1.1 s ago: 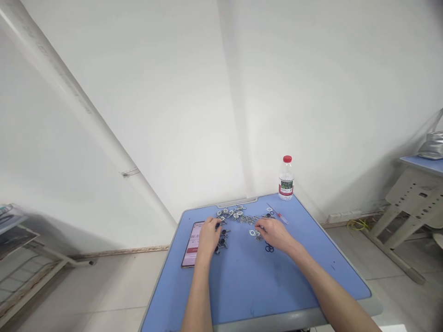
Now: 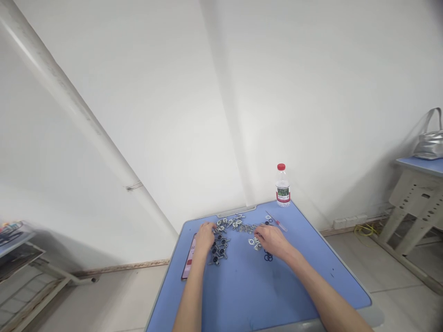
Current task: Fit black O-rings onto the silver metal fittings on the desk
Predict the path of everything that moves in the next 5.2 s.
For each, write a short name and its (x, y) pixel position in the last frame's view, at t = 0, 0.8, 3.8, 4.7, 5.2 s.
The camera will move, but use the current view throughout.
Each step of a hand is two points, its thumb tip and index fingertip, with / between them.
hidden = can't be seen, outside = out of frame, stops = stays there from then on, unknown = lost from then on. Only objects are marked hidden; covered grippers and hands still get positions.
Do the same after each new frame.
thin metal hand tool: (257, 235) (258, 234) (268, 238) (269, 246) (269, 246)
right hand: (258, 234)/(256, 237) (260, 232)/(258, 236) (262, 212)/(264, 224) (261, 220)/(264, 231) (260, 221)/(265, 233)

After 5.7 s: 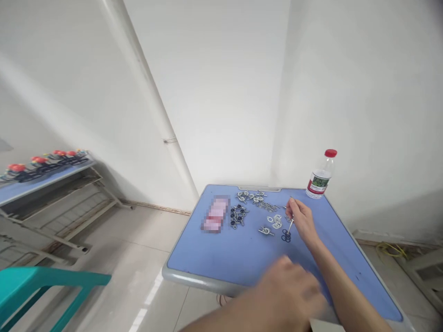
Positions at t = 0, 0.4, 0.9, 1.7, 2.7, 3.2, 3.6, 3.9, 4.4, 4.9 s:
thin metal hand tool: (291, 224) (288, 222) (275, 208) (269, 214) (265, 215) (266, 215) (266, 215) (267, 215) (270, 210) hidden
right hand: (291, 199)/(289, 211) (287, 199)/(287, 206) (273, 209)/(274, 205) (271, 214)/(268, 211) (271, 216)/(264, 212) (271, 216)/(262, 208) (270, 215)/(263, 212) (272, 215)/(264, 213) (272, 211)/(265, 206) (270, 215)/(263, 208)

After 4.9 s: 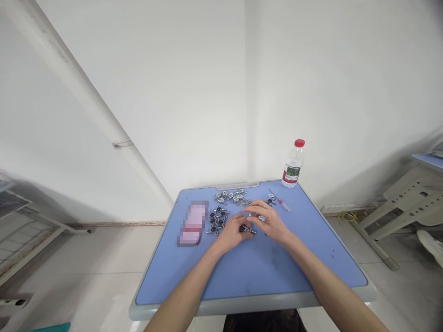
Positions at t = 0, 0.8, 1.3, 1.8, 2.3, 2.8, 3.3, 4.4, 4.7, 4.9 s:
right hand: (251, 216)/(243, 211) (253, 213)/(246, 202) (254, 211)/(245, 205) (255, 212)/(245, 203) (255, 211)/(246, 204) (250, 218)/(242, 210) (251, 217)/(242, 211) (250, 216)/(240, 209) stops

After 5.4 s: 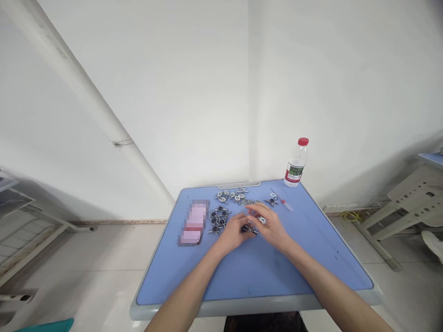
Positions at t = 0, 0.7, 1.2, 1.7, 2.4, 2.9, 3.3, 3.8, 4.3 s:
thin metal hand tool: hidden hidden hidden (256, 217) (251, 223) (261, 213) (272, 210) stops
right hand: (252, 216)/(245, 207) (253, 216)/(244, 203) (253, 217)/(244, 206) (259, 216)/(254, 217) (256, 225)/(254, 229) (264, 213)/(262, 215) (274, 208)/(274, 211) (260, 220)/(256, 222) (254, 228)/(251, 232)

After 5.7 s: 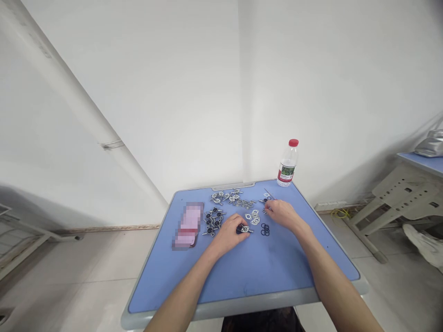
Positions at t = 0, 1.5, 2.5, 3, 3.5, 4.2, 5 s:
left hand: (247, 235)/(247, 229) (243, 225)/(250, 216) (243, 232)/(248, 231) (241, 231)/(245, 231) (240, 229)/(245, 228) (242, 227)/(243, 226) (242, 225)/(249, 218)
right hand: (269, 208)/(267, 210) (247, 221)/(250, 227) (256, 212)/(255, 214) (251, 224)/(249, 228) (250, 226)/(247, 229) (250, 221)/(249, 224) (247, 222)/(249, 226)

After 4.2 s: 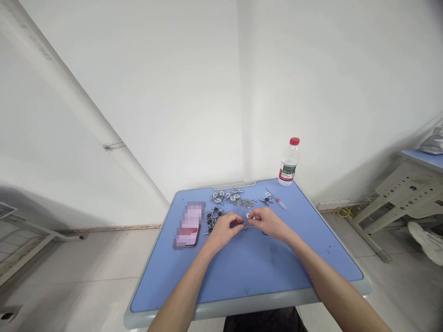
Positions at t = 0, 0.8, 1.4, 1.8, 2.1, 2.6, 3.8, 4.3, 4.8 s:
left hand: (243, 226)/(244, 226) (243, 224)/(250, 218) (240, 223)/(244, 221) (241, 225)/(243, 229) (236, 219)/(238, 222) (241, 220)/(244, 224) (232, 211)/(241, 210) (239, 217)/(246, 213) (242, 230)/(243, 228)
right hand: (250, 220)/(250, 224) (248, 222)/(250, 226) (267, 223)/(266, 227) (267, 224)/(267, 225) (264, 219)/(265, 222) (248, 221)/(247, 222) (254, 213)/(251, 215) stops

